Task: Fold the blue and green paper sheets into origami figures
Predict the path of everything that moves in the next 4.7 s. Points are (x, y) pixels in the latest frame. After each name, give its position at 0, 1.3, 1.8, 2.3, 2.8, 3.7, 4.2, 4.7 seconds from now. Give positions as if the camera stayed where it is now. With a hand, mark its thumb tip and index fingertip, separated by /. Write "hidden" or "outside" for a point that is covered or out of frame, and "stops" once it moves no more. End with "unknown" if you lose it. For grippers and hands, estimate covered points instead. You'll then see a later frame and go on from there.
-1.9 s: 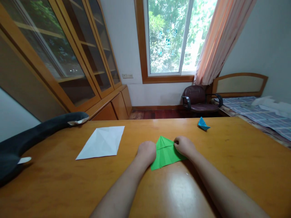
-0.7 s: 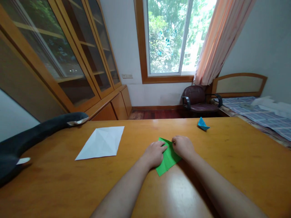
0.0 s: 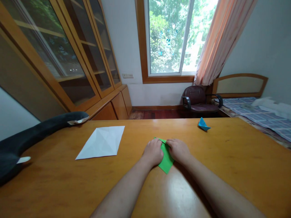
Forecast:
green origami paper: (166, 156) (168, 155) (169, 150) (172, 151) stops
left hand: (161, 150)/(162, 147) (164, 152)/(162, 145) (165, 150)/(163, 150) (166, 150)/(168, 146) stops
right hand: (170, 147)/(167, 147) (171, 145)/(167, 147) (172, 143)/(170, 147) (176, 143)/(172, 144) (182, 146)/(173, 143) (182, 146)/(174, 139) (169, 143)/(162, 139) (173, 141)/(169, 135)

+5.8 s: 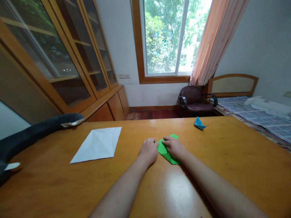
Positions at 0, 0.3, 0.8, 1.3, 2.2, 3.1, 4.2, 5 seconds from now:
green origami paper: (166, 150) (166, 150) (165, 149) (167, 150) (157, 140) (159, 139) (164, 144) (162, 142)
left hand: (157, 146)/(158, 148) (155, 146)/(153, 148) (145, 143)/(146, 145) (162, 149)/(163, 144) (154, 145)/(152, 146) (159, 150)/(156, 147) (161, 147)/(160, 147) (160, 148)/(160, 150)
right hand: (168, 145)/(161, 143) (168, 145)/(161, 142) (168, 146)/(161, 142) (168, 146)/(161, 142) (162, 150)/(159, 152) (166, 149)/(162, 150) (167, 142)/(165, 143) (163, 148)/(162, 149)

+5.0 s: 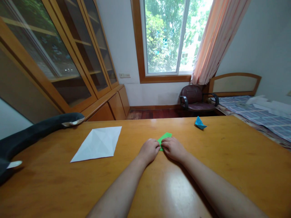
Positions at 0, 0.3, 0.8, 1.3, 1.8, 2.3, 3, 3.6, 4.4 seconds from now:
left hand: (160, 148)/(160, 149) (158, 147)/(160, 147) (157, 148)/(159, 145) (158, 148)/(159, 148) (155, 144)/(154, 146) (161, 149)/(160, 150) (158, 147)/(159, 140) (158, 147)/(159, 140) (163, 151)/(160, 140)
right hand: (163, 147)/(162, 149) (163, 148)/(159, 148) (164, 147)/(160, 148) (164, 145)/(164, 147) (165, 145)/(163, 147) (164, 146)/(162, 146) (164, 149)/(160, 144) stops

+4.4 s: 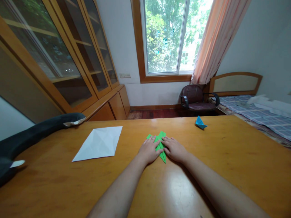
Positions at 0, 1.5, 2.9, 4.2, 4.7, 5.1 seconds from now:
left hand: (164, 150)/(161, 139) (165, 167)/(165, 144) (155, 149)/(156, 152) (157, 145)/(157, 147) stops
right hand: (164, 149)/(160, 142) (165, 142)/(165, 133) (163, 153)/(164, 151) (167, 143)/(164, 140) (167, 143)/(164, 140) (164, 145)/(161, 144)

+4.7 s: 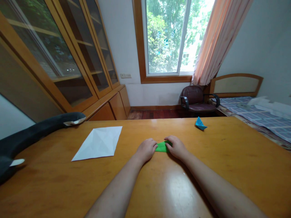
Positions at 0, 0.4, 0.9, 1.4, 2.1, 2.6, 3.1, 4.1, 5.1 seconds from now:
right hand: (167, 143)/(164, 141) (164, 146)/(161, 145) (162, 147)/(160, 147) (163, 145)/(159, 144) (163, 144)/(162, 145) (163, 146)/(164, 149) (164, 144)/(165, 146) (165, 144)/(166, 147) (163, 145)/(165, 149)

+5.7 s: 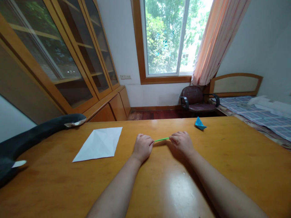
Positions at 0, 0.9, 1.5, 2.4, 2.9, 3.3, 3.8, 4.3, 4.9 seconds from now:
left hand: (153, 142)/(154, 145) (157, 144)/(159, 143) (156, 146)/(158, 147) (156, 145)/(158, 147) (156, 145)/(158, 147) (161, 147)/(162, 145) (157, 151)/(153, 138) (151, 148)/(145, 136) (150, 149)/(143, 136)
right hand: (170, 138)/(170, 140) (166, 142)/(163, 143) (164, 146)/(162, 148) (167, 147)/(167, 151) (175, 141)/(175, 144) (163, 146)/(162, 149) (165, 146)/(161, 147) stops

